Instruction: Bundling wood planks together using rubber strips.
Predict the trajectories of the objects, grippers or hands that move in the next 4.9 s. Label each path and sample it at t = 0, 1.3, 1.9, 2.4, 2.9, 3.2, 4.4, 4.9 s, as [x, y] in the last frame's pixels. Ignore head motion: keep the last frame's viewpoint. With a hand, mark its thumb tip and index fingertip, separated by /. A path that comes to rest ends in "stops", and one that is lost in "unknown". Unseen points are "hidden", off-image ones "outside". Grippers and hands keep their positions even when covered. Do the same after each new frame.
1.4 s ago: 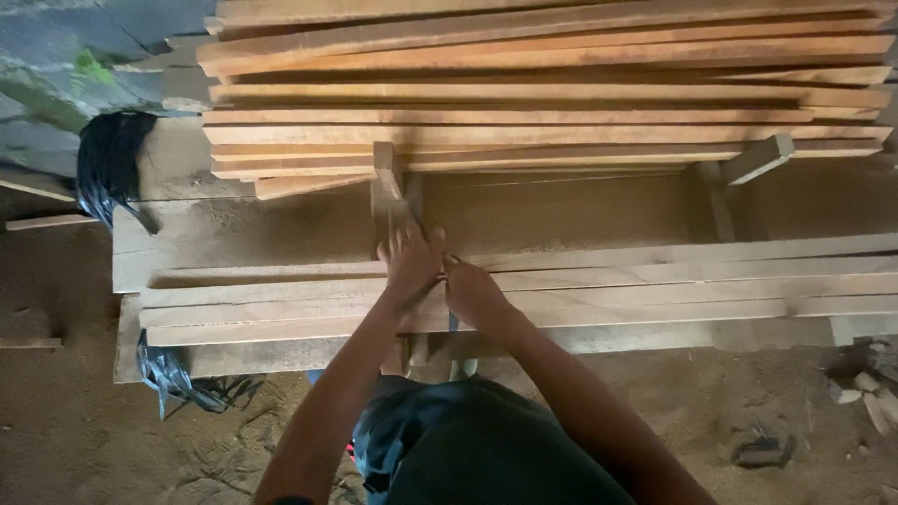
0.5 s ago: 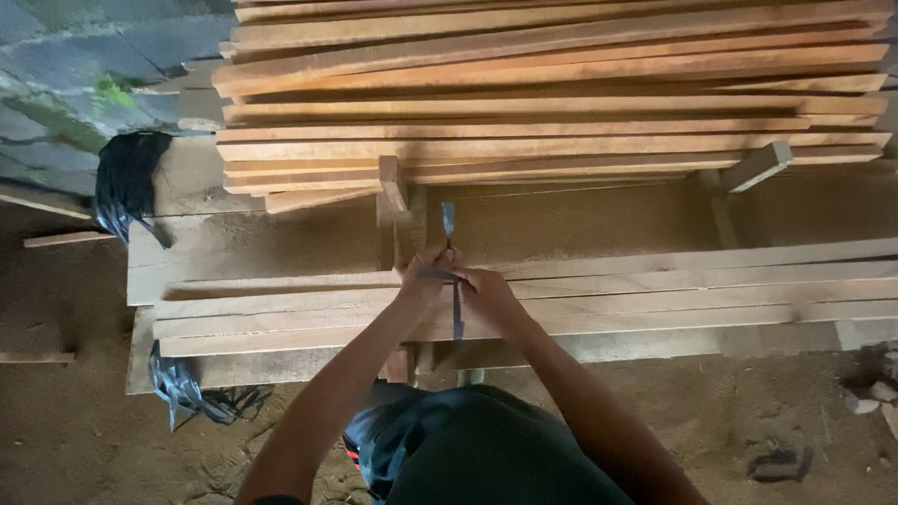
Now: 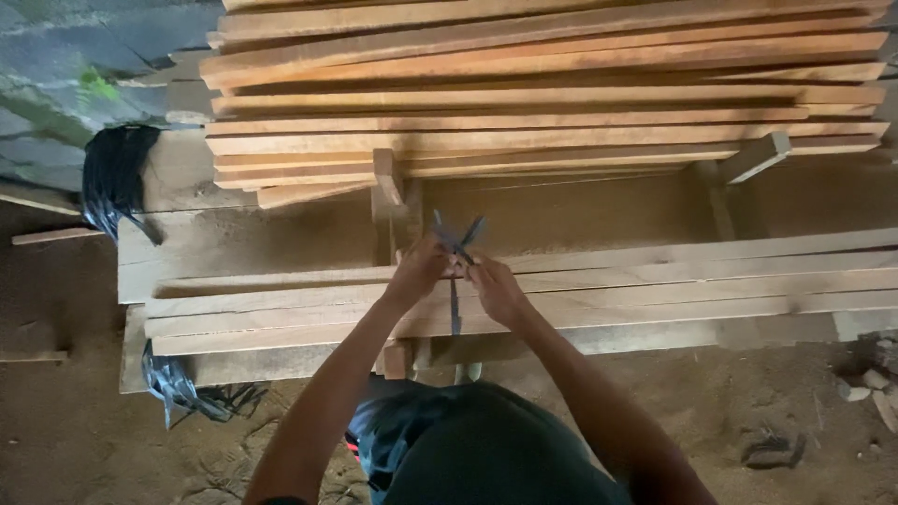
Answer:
left hand: [456, 257]/[453, 249] [457, 265]/[446, 264] [452, 257]/[446, 258] [441, 245]/[433, 241] [446, 270]/[443, 249] [448, 269]/[445, 252] [442, 262]/[441, 256] [449, 264]/[444, 260]
right hand: [473, 269]/[463, 284] [450, 265]/[455, 245] [448, 264]/[449, 247] [454, 260]/[450, 255] [458, 260]/[452, 256] [457, 261]/[451, 254] [452, 262]/[462, 253] [452, 255]/[457, 234]

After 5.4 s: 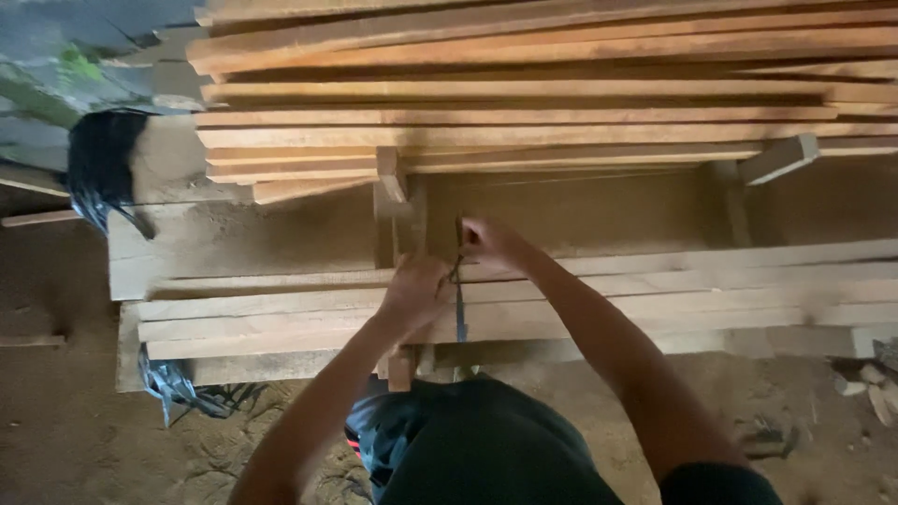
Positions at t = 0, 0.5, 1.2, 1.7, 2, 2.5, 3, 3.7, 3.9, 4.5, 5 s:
bundle of pale wood planks: [564, 297] [564, 297] [564, 297] [564, 297] [564, 297] [571, 293] [575, 296] [573, 293] [574, 293] [575, 289] [539, 288]
left hand: [445, 282]/[445, 280] [450, 273]/[448, 271] [456, 263]/[453, 272] [449, 272]/[445, 279] [443, 272]/[444, 279] [403, 261]/[395, 261] [406, 254]/[391, 271] [401, 291]/[396, 261] [407, 283]/[402, 261] [385, 269]/[382, 263] [258, 292]/[251, 261]
right hand: [460, 249]/[466, 243] [474, 244]/[479, 242] [452, 219]/[452, 231] [458, 214]/[462, 220] [457, 214]/[464, 219] [497, 243]/[512, 272] [492, 253]/[517, 278] [480, 291]/[468, 277] [479, 281]/[470, 263] [484, 263]/[491, 255] [468, 283]/[492, 244]

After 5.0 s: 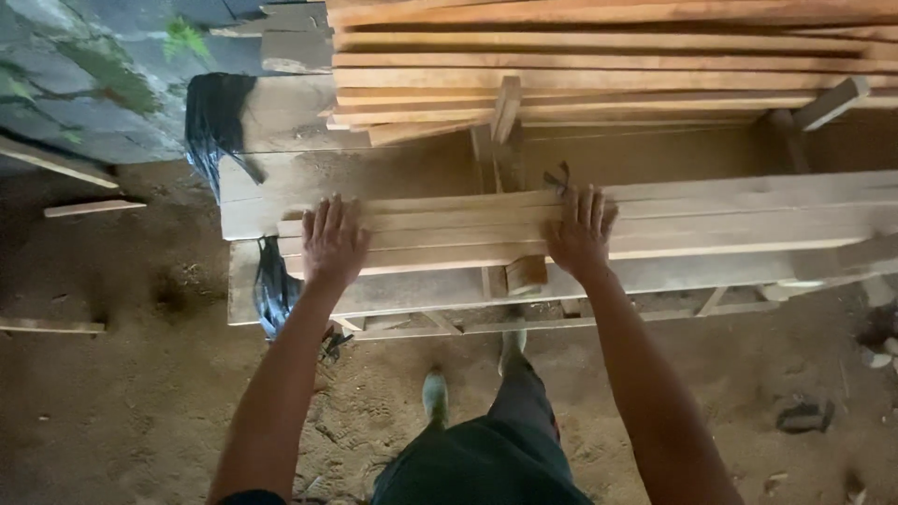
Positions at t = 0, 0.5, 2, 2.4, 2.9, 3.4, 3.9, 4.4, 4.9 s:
black rubber strip: hidden hidden hidden hidden hidden hidden [278, 277] [270, 247] [414, 238]
left hand: [364, 230]/[357, 201] [365, 227]/[357, 196] [354, 202]/[350, 216] [348, 210]/[344, 194] [360, 228]/[346, 197] [348, 241]/[352, 215] [308, 265]/[304, 273] [307, 259]/[325, 261] [404, 273]/[412, 265]
right hand: [551, 226]/[573, 190] [540, 229]/[573, 189] [441, 194]/[458, 217] [441, 213]/[448, 184] [434, 224]/[447, 184] [424, 246]/[445, 194] [429, 252]/[448, 198] [424, 256]/[447, 200] [413, 241]/[401, 232]

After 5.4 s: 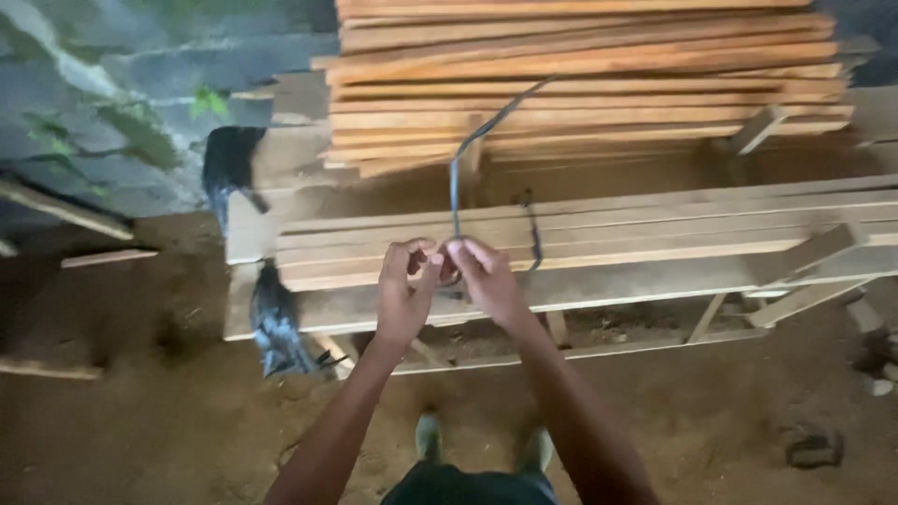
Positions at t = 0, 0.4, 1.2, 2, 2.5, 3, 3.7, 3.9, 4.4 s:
bundle of pale wood planks: [596, 229] [596, 229] [596, 229] [596, 229] [596, 229] [596, 229] [591, 240] [585, 244] [582, 242]
black rubber strip: [456, 231] [529, 255] [625, 229] [618, 181] [651, 163] [697, 156] [671, 169] [653, 181] [661, 178]
left hand: [437, 255]/[429, 246] [545, 265]/[551, 270] [635, 230]/[634, 237] [597, 167]/[597, 170] [653, 153]/[660, 151] [686, 144]/[686, 155] [618, 204]/[611, 216] [628, 203]/[609, 219] [626, 204]/[615, 215]
right hand: [454, 246]/[442, 255] [550, 273]/[527, 278] [660, 246]/[643, 247] [676, 196]/[663, 192] [695, 176]/[692, 156] [713, 161]/[704, 159] [671, 172]/[674, 175] [660, 186]/[659, 184] [668, 183]/[667, 189]

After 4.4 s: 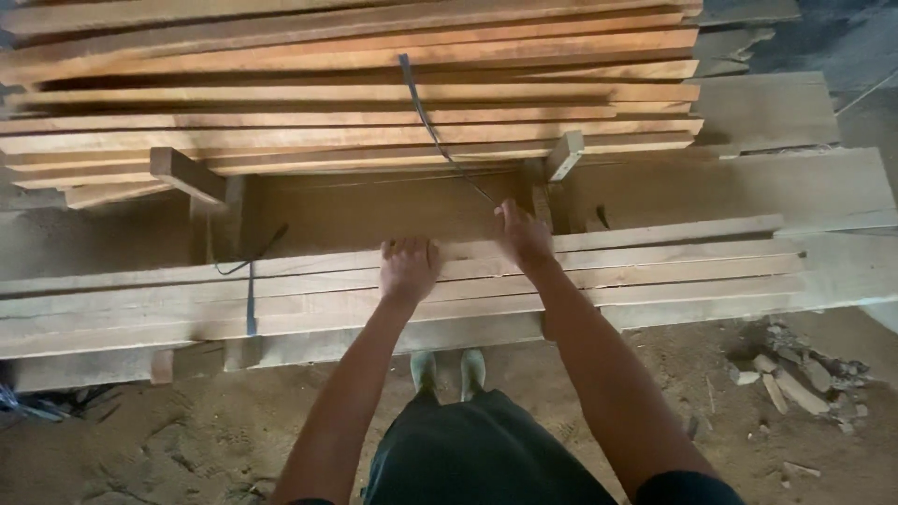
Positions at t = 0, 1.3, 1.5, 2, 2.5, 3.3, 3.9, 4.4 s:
black rubber strip: [494, 205] [508, 222] [507, 223] [526, 226] [522, 231] [531, 231] [533, 238] [542, 271]
left hand: [436, 243]/[427, 253] [436, 252]/[435, 249] [445, 259]/[443, 251] [478, 313]/[495, 297] [461, 336]/[484, 313] [505, 330]/[513, 306] [517, 336]/[512, 333] [511, 351]/[522, 329]
right hand: [496, 214]/[503, 217] [524, 216]/[527, 202] [526, 217]/[522, 223] [515, 224]/[516, 217] [508, 230]/[517, 230] [517, 222]/[525, 223] [532, 239]/[531, 245] [554, 315]/[553, 306]

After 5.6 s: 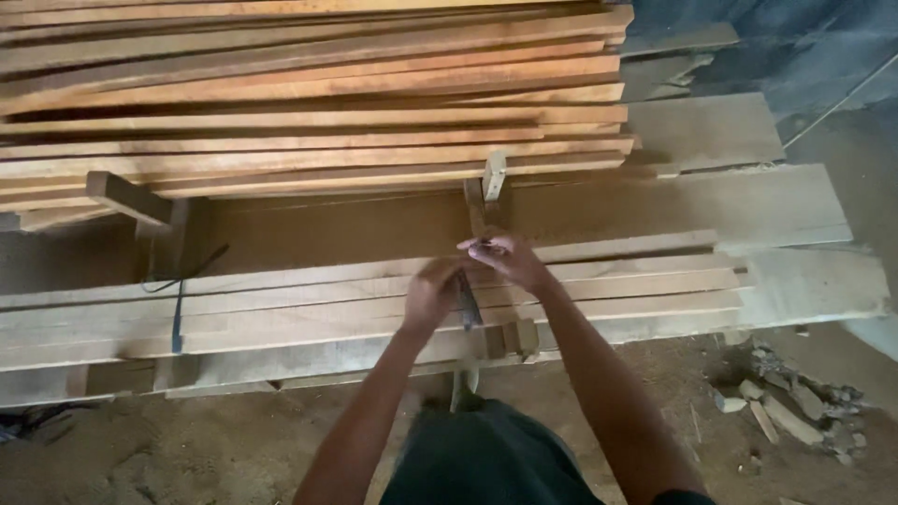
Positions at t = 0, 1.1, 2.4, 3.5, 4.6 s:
black rubber strip: [467, 285] [461, 258] [462, 254] stops
left hand: [457, 274]/[469, 263] [462, 242]/[454, 255] [476, 235]/[466, 250] [465, 237]/[456, 264] [467, 226]/[462, 242]
right hand: [469, 256]/[469, 254] [459, 218]/[461, 215] [467, 220]/[471, 226] [471, 232]/[476, 223] [473, 232]/[478, 222]

